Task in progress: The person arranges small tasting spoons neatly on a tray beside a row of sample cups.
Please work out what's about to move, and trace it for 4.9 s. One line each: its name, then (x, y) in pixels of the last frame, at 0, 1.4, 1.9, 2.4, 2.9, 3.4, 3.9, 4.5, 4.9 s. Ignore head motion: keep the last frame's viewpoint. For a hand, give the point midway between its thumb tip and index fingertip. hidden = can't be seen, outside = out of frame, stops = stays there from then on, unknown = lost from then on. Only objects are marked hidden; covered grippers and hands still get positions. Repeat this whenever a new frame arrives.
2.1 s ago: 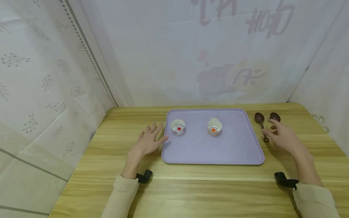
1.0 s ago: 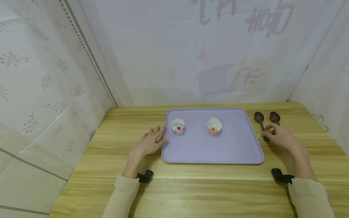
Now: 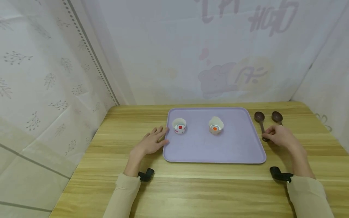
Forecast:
brown plastic measuring spoon: (262, 125) (262, 121) (261, 117) (256, 115) (253, 114) (252, 113) (250, 112) (244, 112) (237, 112)
right hand: (262, 136) (261, 134) (259, 130) (254, 129) (251, 128) (249, 127) (246, 126) (241, 126) (235, 126)

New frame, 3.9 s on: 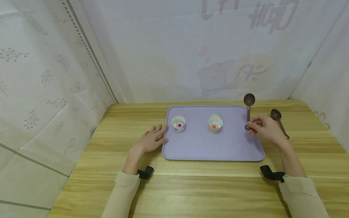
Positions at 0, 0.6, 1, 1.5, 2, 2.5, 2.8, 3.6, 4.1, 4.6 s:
brown plastic measuring spoon: (249, 110) (243, 110) (237, 110) (229, 110) (223, 109) (218, 109) (215, 110) (206, 113) (200, 115) (195, 117)
right hand: (245, 124) (240, 124) (234, 124) (226, 123) (220, 123) (215, 123) (212, 123) (203, 125) (199, 128) (193, 130)

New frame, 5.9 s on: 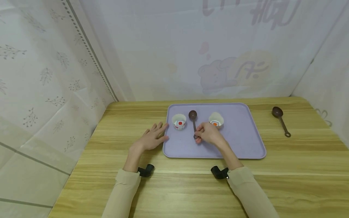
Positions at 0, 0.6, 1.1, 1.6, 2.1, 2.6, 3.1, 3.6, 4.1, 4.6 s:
right hand: (192, 134) (192, 135) (192, 137) (192, 137) (192, 138) (193, 140) (193, 139) (195, 136) (196, 132) (201, 129)

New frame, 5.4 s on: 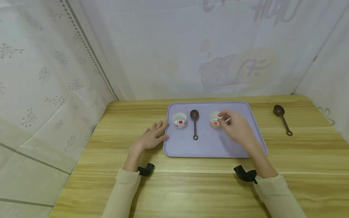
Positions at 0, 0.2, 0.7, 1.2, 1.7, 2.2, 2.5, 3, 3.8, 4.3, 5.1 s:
right hand: (215, 119) (218, 117) (226, 114) (234, 111) (243, 109) (250, 108) (254, 108) (260, 108) (270, 110) (277, 110) (282, 115)

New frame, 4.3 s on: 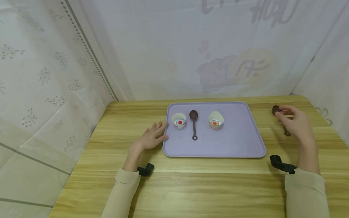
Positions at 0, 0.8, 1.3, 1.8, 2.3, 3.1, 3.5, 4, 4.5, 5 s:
right hand: (275, 110) (281, 115) (282, 118) (283, 121) (284, 124) (282, 127) (281, 128) (280, 126) (281, 122) (276, 119)

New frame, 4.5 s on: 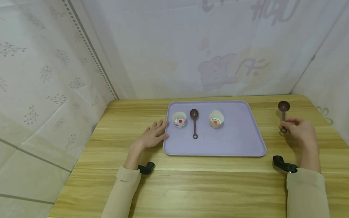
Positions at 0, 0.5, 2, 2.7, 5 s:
brown plastic measuring spoon: (284, 116) (280, 112) (272, 110) (266, 111) (245, 117)
right hand: (281, 121) (276, 118) (268, 116) (263, 117) (242, 123)

